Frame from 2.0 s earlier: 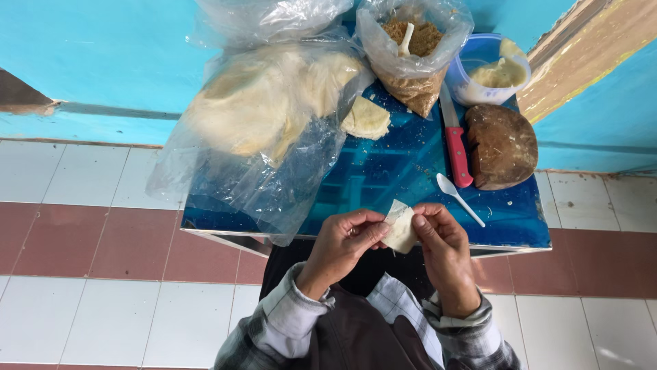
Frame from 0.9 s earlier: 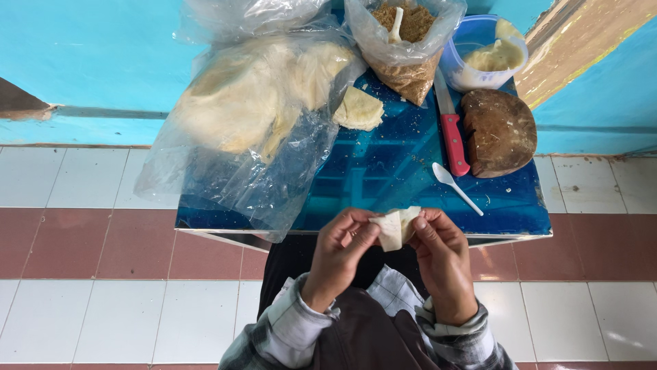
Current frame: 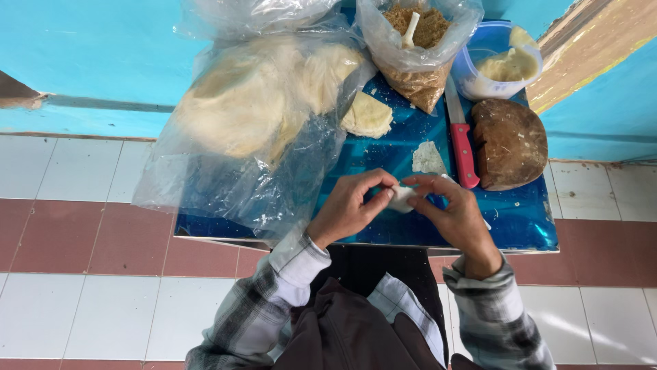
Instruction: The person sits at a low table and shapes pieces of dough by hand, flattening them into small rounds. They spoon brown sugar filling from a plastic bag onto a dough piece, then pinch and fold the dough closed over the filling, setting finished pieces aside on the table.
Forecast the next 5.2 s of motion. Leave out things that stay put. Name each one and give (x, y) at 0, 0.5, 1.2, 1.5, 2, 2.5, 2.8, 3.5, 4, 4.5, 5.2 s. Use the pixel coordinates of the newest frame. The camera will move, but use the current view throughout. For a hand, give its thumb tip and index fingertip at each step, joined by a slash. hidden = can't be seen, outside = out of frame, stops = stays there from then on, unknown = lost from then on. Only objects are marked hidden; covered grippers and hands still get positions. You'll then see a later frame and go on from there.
triangular dough wrapper: (401, 198) (390, 209) (392, 208) (393, 209) (393, 208) (389, 211) (391, 208) (392, 209) (392, 208) (391, 212) (392, 214)
white plastic spoon: (462, 200) (462, 200) (462, 200) (462, 200) (462, 200) (462, 200) (462, 200) (462, 200) (462, 200) (462, 200) (469, 70)
short cream-colored scoop: (411, 31) (411, 31) (411, 31) (411, 31) (411, 31) (411, 31) (411, 31) (411, 31) (411, 31) (413, 25) (410, 45)
left hand: (390, 193)/(393, 188) (367, 227)/(371, 215) (369, 226)/(374, 214) (370, 224)/(372, 212) (369, 224)/(372, 213) (372, 227)/(372, 215) stops
right hand: (412, 201)/(408, 181) (475, 167)/(464, 155) (502, 89)/(500, 71) (429, 203)/(400, 188) (427, 197)/(400, 189) (415, 213)/(388, 194) (417, 206)/(398, 200) (426, 207)/(397, 188) (428, 232)/(400, 221) (404, 30)/(407, 22) (501, 94)/(491, 88)

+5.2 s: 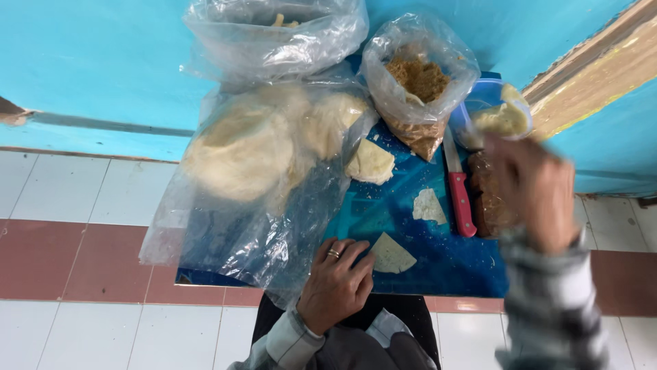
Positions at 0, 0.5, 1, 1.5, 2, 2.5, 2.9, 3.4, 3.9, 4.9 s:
white plastic spoon: (471, 132) (453, 96) (442, 74) (445, 80) (447, 82) (442, 165) (407, 257) (407, 263) (407, 274) (454, 244)
left hand: (368, 270)/(372, 257) (370, 271)/(373, 259) (370, 269)/(371, 258) (369, 268)/(371, 258) (369, 267)/(371, 259) (365, 266)/(369, 251) (362, 259)/(363, 250) stops
right hand: (496, 147)/(487, 141) (414, 78)/(409, 75) (451, 69)/(450, 65) (457, 73)/(455, 69) (456, 77)/(455, 72) (458, 166)/(452, 158) (414, 253)/(410, 245) (416, 258)/(408, 251) (418, 273)/(414, 265) (458, 245)/(461, 238)

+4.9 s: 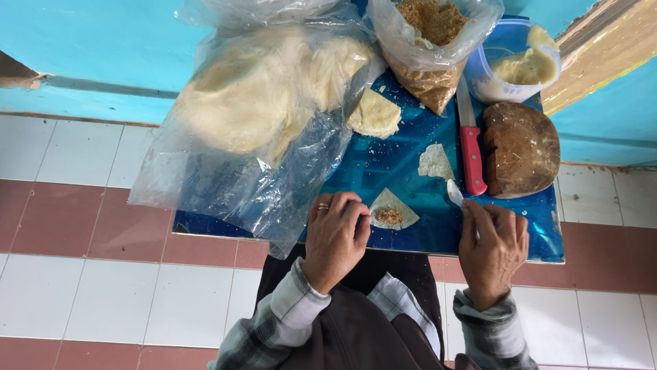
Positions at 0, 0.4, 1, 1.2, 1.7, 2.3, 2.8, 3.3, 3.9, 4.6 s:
triangular dough wrapper: (391, 211) (390, 211) (389, 209) (390, 207) (389, 207) (388, 200) (385, 203) (388, 202) (388, 199) (386, 190)
left hand: (367, 218)/(363, 214) (371, 217)/(366, 215) (383, 234)/(386, 210) (375, 224)/(388, 213) (383, 208)/(381, 200) (389, 217)/(386, 209) (387, 212)/(384, 199) (384, 204)/(385, 203) (380, 201)/(384, 198) (382, 193)/(386, 176)
right hand: (467, 209)/(470, 201) (411, 219)/(420, 213) (398, 235)/(400, 217) (395, 235)/(395, 216) (388, 214)/(395, 202) (392, 211)/(395, 201) (395, 211)/(394, 203) (394, 211)/(397, 202) (393, 207)/(398, 196) (394, 195)/(390, 172)

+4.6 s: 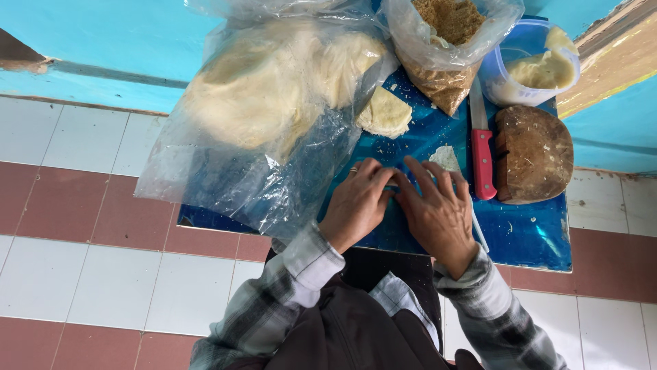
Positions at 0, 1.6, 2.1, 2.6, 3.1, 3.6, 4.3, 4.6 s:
ragged dough wrapper: (445, 158) (439, 154) (416, 183) (410, 184) (403, 213) (391, 204) (386, 201) (385, 202)
right hand: (400, 196)/(398, 172) (438, 165)/(446, 164) (439, 178)/(434, 167) (422, 194)/(423, 177) (400, 197)/(394, 176) (383, 190)/(378, 184) (565, 99)/(562, 84) (577, 100)/(558, 85)

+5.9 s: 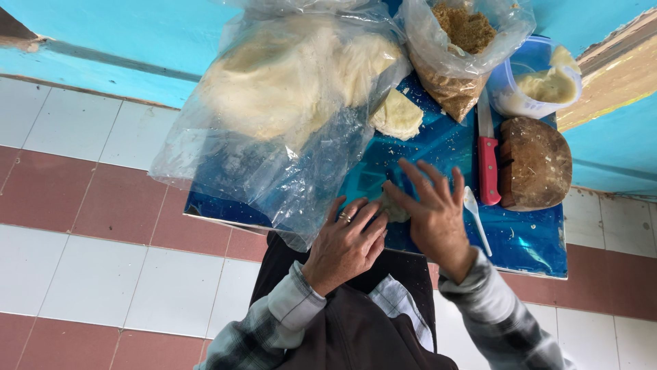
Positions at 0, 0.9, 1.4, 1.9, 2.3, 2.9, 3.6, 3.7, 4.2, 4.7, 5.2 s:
ragged dough wrapper: (393, 208) (393, 209) (395, 210) (398, 210) (399, 212) (398, 210) (412, 211) (426, 212) (373, 224) (385, 224) (387, 215)
white plastic spoon: (476, 217) (476, 217) (476, 217) (477, 131) (455, 124) (495, 19) (500, 33) (496, 35) (506, 41) (441, 202) (409, 219)
left hand: (382, 234)/(384, 217) (382, 238)/(382, 221) (384, 241)/(385, 222) (389, 235)/(390, 221) (387, 236)/(388, 219) (388, 215)/(381, 209) (412, 215)/(412, 200) (417, 215)/(418, 196) (379, 233)/(378, 213) (394, 239)/(388, 215) (371, 230)/(374, 218)
right hand: (418, 203)/(391, 183) (498, 31)/(496, 32) (494, 147)/(513, 156) (504, 128)/(513, 132) (468, 141)/(477, 127) (512, 35)/(509, 36) (503, 36)/(505, 30) (501, 37)/(503, 31) (508, 47)/(508, 41) (445, 206)/(442, 195) (415, 221)/(414, 210)

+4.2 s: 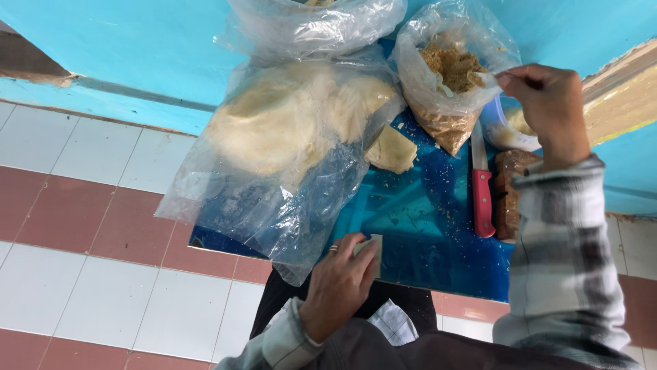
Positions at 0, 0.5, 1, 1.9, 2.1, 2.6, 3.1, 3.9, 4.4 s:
ragged dough wrapper: (372, 253) (383, 253) (385, 244) (382, 245) (382, 245) (385, 246) (386, 245) (386, 243) (386, 239)
white plastic spoon: (494, 79) (433, 234) (404, 249) (398, 254) (442, 221) (478, 79) stops
left hand: (377, 262)/(376, 242) (392, 269)/(385, 244) (369, 259)/(372, 246) (366, 257)/(359, 245) (365, 254)/(359, 249) (369, 250)/(365, 250) (371, 256)/(367, 248) (377, 262)/(380, 248) (372, 255)/(380, 250)
right hand: (501, 81)/(500, 76) (443, 235)/(439, 224) (413, 250)/(412, 239) (414, 265)/(405, 252) (463, 229)/(458, 220) (510, 81)/(490, 78) (405, 259)/(414, 249) (398, 256)/(403, 244) (386, 266)/(390, 247)

